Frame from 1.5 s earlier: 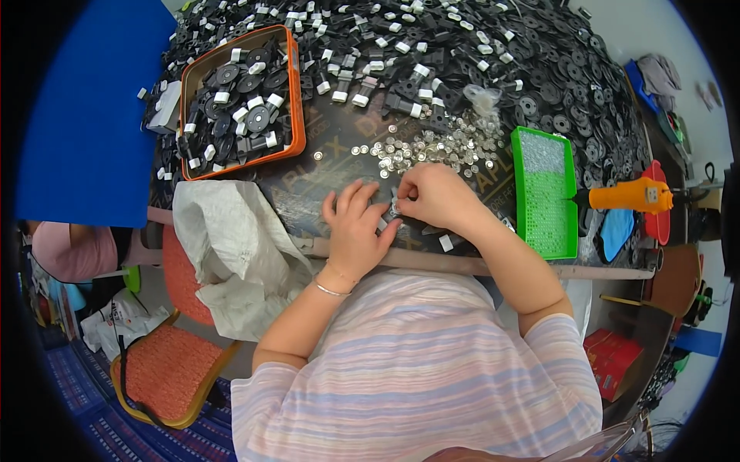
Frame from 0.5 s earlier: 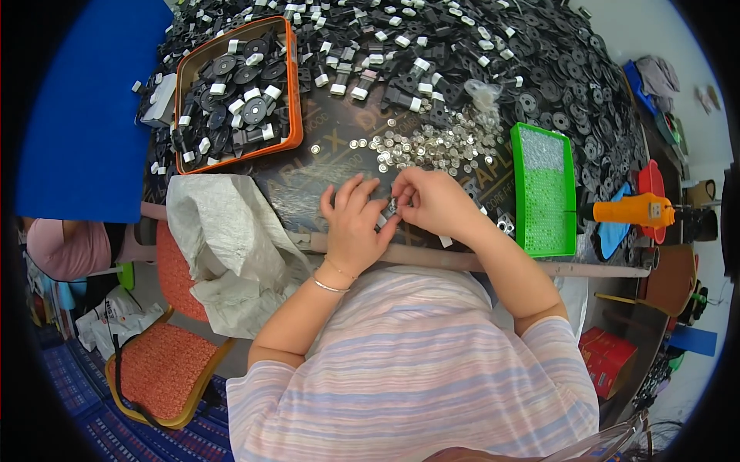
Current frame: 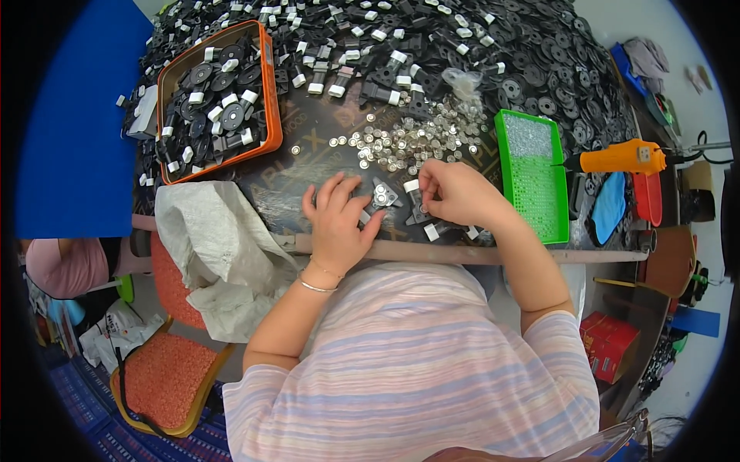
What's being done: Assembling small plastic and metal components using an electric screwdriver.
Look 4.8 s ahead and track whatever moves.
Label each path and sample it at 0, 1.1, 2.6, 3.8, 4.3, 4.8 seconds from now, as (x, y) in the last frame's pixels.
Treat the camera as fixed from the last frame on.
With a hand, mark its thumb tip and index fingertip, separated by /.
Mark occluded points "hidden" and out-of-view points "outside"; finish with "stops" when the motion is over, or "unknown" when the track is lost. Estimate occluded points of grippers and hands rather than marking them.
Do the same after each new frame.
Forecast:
right hand: (431, 206)/(429, 189) (427, 209)/(429, 189) (432, 201)/(439, 174) (441, 201)/(448, 188) (459, 220)/(467, 204) (456, 223)/(464, 202)

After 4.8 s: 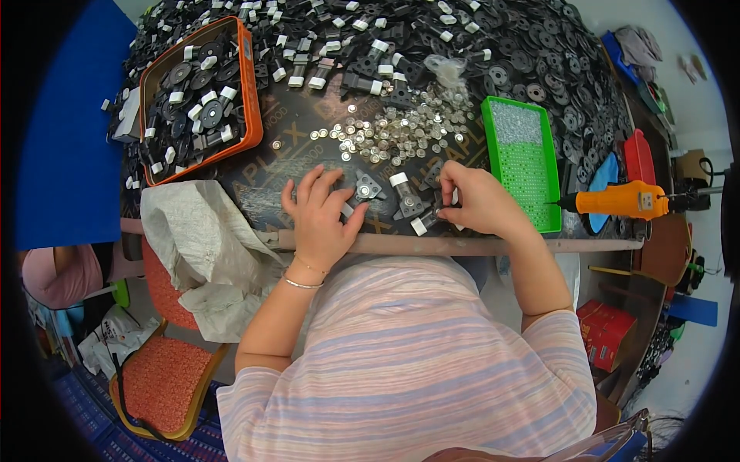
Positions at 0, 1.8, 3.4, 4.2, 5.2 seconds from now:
black plastic disc: hidden hidden hidden (318, 188) (362, 191)
left hand: (362, 208)/(350, 196) (363, 208)/(352, 194) (350, 207)/(337, 192) (323, 205)/(315, 173) (370, 206)/(354, 176)
right hand: (444, 214)/(451, 193) (370, 188)/(371, 171) (481, 212)/(490, 193) (472, 203)/(470, 182) (440, 242)/(450, 230)

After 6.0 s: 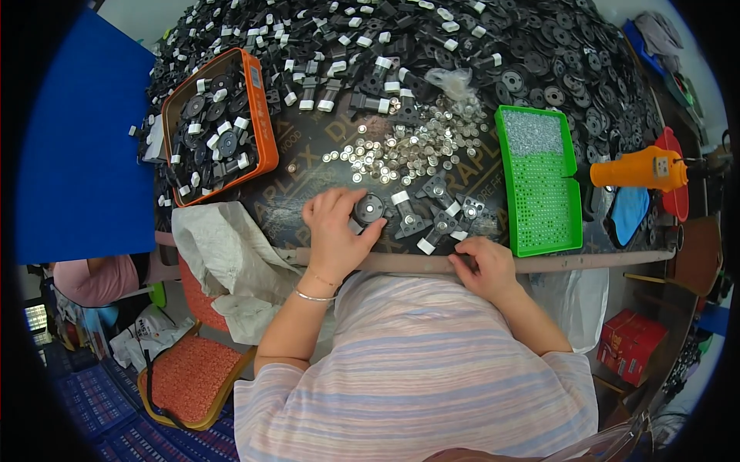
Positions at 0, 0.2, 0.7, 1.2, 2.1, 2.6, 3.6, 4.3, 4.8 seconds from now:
black plastic disc: hidden hidden hidden hidden hidden hidden (354, 173) (441, 224) (438, 224)
black plastic disc: hidden hidden hidden hidden (510, 40) (341, 172) hidden (317, 157) (317, 157)
left hand: (381, 225)/(364, 195) (382, 225)/(365, 195) (371, 122)/(365, 105) (474, 110)/(479, 96) (506, 55)/(511, 43) (338, 195)/(343, 180) (353, 189)/(350, 156) (420, 237)/(454, 211) (440, 244)/(434, 212)

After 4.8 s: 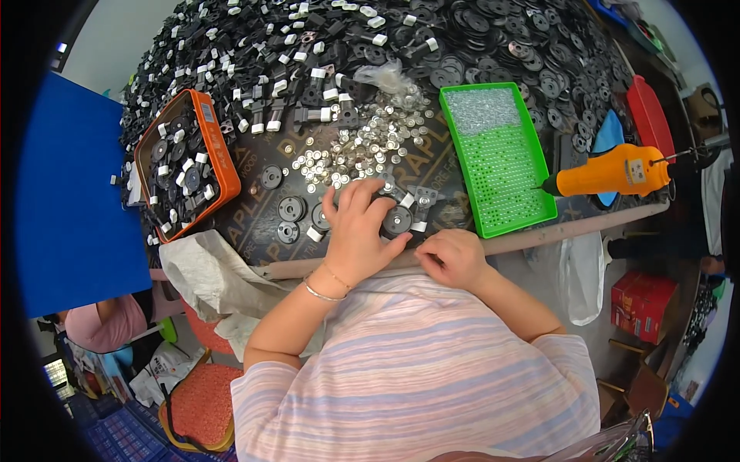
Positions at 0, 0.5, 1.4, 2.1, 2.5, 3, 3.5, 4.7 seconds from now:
black plastic disc: (291, 208) (291, 208) (297, 209) (360, 211) (388, 185) stops
black plastic disc: hidden hidden hidden (293, 208) (293, 208) (293, 208) (296, 208) (370, 224)
left hand: (405, 239)/(392, 208) (407, 237)/(390, 212) (316, 225)/(298, 200) (364, 230)/(356, 195) (400, 198)/(385, 172) (397, 200)/(378, 174) (302, 224)/(288, 194) (379, 241)/(360, 206)

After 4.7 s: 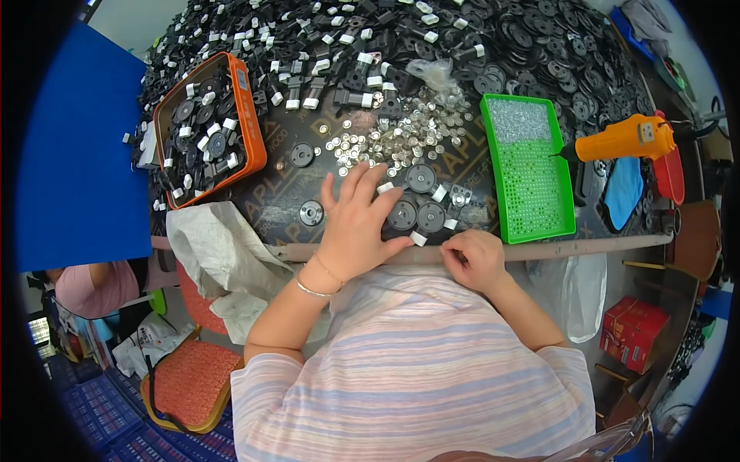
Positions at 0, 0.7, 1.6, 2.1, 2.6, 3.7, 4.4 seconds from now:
black plastic disc: (311, 213) (311, 213) hidden hidden (313, 213) hidden (457, 191)
left hand: (405, 235)/(391, 197) (402, 233)/(389, 190) (360, 217)/(348, 185) (365, 216)/(346, 181) (307, 220)/(290, 193) (464, 225)/(464, 218) (452, 213)/(458, 174)

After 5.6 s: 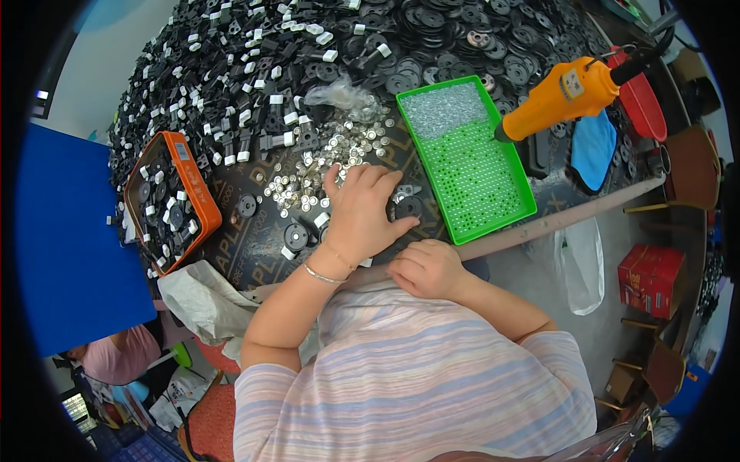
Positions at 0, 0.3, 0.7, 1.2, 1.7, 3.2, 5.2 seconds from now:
orange electric screwdriver: (558, 99) (558, 99) (558, 99) (558, 99) (558, 99) (524, 161) (534, 172)
black plastic disc: (408, 209) (424, 209) (428, 208) (402, 197) (400, 197) (421, 208) (422, 210)
black bracket with white tip: (404, 198) (401, 202) (402, 205) (402, 208) (401, 210) (422, 220) (423, 222)
left hand: (408, 221)/(398, 180) (407, 227)/(399, 193) (424, 228)/(422, 200) (389, 210)/(412, 182) (400, 217)/(395, 177) (420, 225)/(415, 198) (421, 228)/(415, 200)
right hand: (392, 272)/(395, 268) (392, 271)/(395, 268) (393, 270)/(395, 265) (392, 272)/(395, 268) (392, 272)/(393, 269) (456, 164)/(474, 139) (461, 182)/(476, 154)

